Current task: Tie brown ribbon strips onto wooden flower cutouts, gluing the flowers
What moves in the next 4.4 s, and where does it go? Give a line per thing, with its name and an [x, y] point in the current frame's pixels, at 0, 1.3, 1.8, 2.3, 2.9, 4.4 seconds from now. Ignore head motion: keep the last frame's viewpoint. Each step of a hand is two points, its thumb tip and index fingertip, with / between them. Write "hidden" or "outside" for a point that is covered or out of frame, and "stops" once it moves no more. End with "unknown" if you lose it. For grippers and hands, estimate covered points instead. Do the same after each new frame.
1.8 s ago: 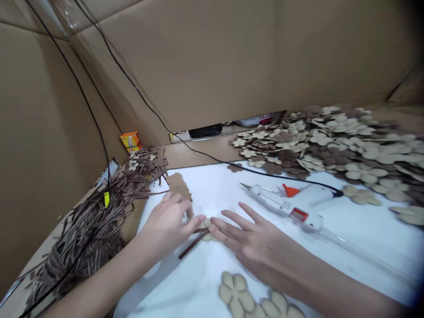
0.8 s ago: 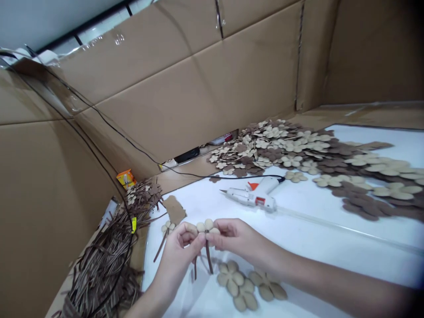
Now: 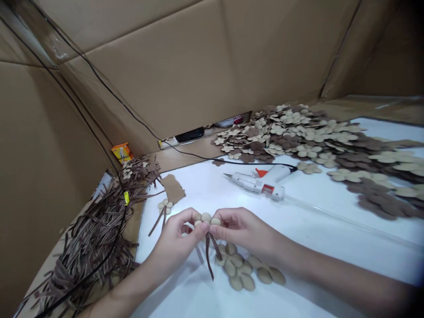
beige flower cutout with brown ribbon: [207, 223] [197, 222] [197, 222] [199, 219] [203, 227] [199, 224]
left hand: [210, 222]/[203, 231] [203, 220]/[198, 233] [202, 221]/[203, 231] [202, 216]/[201, 226] [206, 223]/[203, 236] [201, 221]/[203, 236]
right hand: [206, 229]/[215, 235] [211, 225]/[218, 238] [211, 228]/[218, 237] [214, 225]/[219, 236] [209, 236]/[210, 247] [210, 227]/[217, 239]

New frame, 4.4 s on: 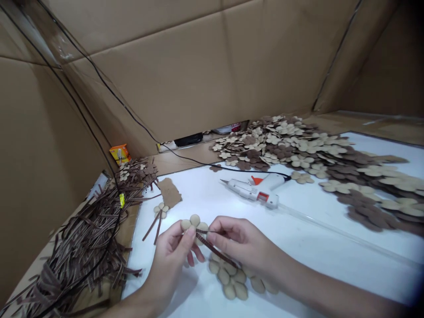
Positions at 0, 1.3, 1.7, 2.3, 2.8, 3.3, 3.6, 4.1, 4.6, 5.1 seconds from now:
beige flower cutout with brown ribbon: [195, 229] [197, 230] [201, 231] [206, 237] [208, 241] [210, 240] [210, 240] [213, 242] stops
left hand: [197, 226]/[198, 241] [200, 227]/[198, 238] [202, 229]/[202, 241] [210, 238]/[206, 249] [210, 241]/[205, 252] [213, 240]/[207, 252] [211, 239]/[206, 252] [211, 242]/[209, 255] [213, 243]/[205, 258] [214, 245]/[206, 260]
right hand: [206, 232]/[212, 244] [209, 233]/[213, 243] [209, 226]/[212, 235] [210, 240]/[211, 242] [212, 243]/[209, 242] [212, 245]/[212, 243] [212, 247]/[218, 249] [214, 249]/[215, 254] [210, 249]/[213, 253] [211, 253]/[214, 253]

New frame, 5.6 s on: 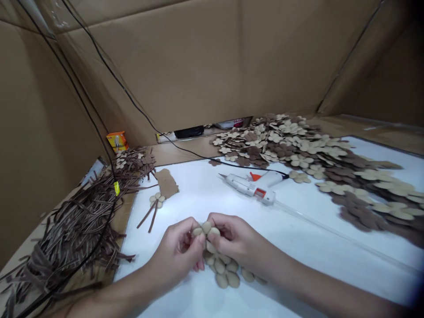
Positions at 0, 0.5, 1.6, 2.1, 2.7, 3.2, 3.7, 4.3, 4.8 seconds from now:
beige flower cutout with brown ribbon: [206, 234] [199, 225] [197, 228] [197, 228] [194, 226] [188, 237] [143, 189] [119, 164] [119, 164]
left hand: [209, 233]/[201, 246] [199, 222]/[195, 235] [198, 224]/[195, 238] [202, 230]/[197, 239] [195, 220]/[192, 236] [184, 232]/[180, 245] unknown
right hand: [206, 238]/[209, 242] [206, 228]/[207, 240] [206, 222]/[205, 231] [204, 228]/[210, 239] [210, 213]/[216, 230] [214, 206]/[215, 218] [214, 207]/[214, 220] [301, 157]/[284, 149] [260, 159]/[253, 156]

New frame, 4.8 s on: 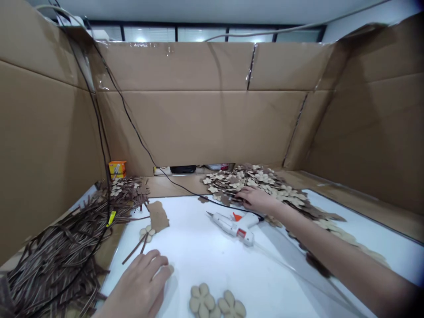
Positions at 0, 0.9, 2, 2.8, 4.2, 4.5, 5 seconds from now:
small beige flower cutout: hidden [189, 237] [177, 262] stops
medium beige flower cutout: hidden [195, 253] [185, 279] stops
brown ribbon strip: hidden hidden hidden hidden [89, 249] [121, 236] [146, 240]
left hand: [156, 279]/[173, 272] [156, 286]/[173, 287] [93, 266]/[97, 265] [91, 242]/[90, 249] [93, 252]/[99, 258] [110, 247]/[113, 255] [147, 225]/[154, 226]
right hand: [242, 202]/[236, 198] [192, 228]/[190, 227] [245, 224]/[232, 215] [249, 214]/[234, 203] [94, 243]/[93, 250] [128, 226]/[131, 234] [163, 245]/[156, 247]

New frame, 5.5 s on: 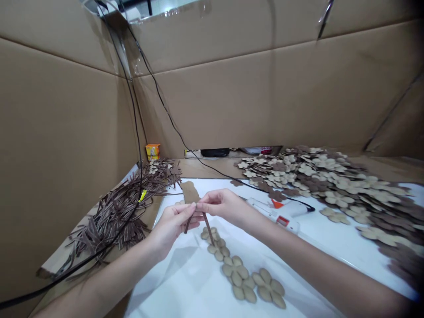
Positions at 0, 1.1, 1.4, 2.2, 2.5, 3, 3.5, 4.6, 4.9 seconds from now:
brown ribbon strip: [199, 215] [195, 211] [196, 221] [199, 226] [191, 223] [197, 224] [198, 214] [192, 229] [203, 221]
left hand: [198, 204]/[206, 208] [190, 203]/[199, 210] [197, 212]/[201, 216] [201, 216]/[204, 221] [191, 206]/[207, 223] [192, 213]/[196, 222] [199, 216]/[199, 225] [198, 211]/[202, 220] [201, 214]/[205, 222]
right hand: [194, 207]/[197, 211] [195, 201]/[193, 206] [194, 204]/[190, 209] [194, 206]/[198, 213] [192, 207]/[195, 214] [195, 198]/[192, 208] [197, 215]/[200, 215] [195, 203]/[197, 212] [194, 212]/[198, 214]

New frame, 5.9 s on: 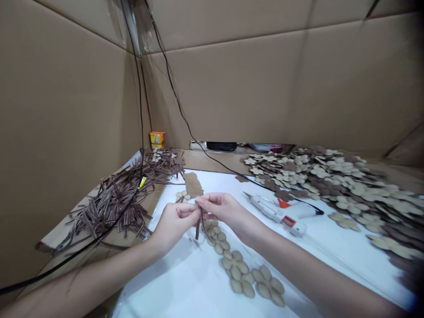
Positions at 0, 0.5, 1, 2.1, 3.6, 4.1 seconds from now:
brown ribbon strip: [199, 219] [201, 218] [200, 221] [198, 215] [193, 221] [205, 238]
left hand: [205, 210]/[203, 225] [205, 206]/[206, 220] [205, 209]/[207, 220] [197, 201]/[204, 202] [201, 215]/[197, 225] [207, 234]/[203, 243]
right hand: [195, 200]/[197, 212] [197, 200]/[197, 211] [199, 199]/[199, 207] [200, 194]/[197, 203] [310, 206]/[277, 192] [294, 206]/[275, 202]

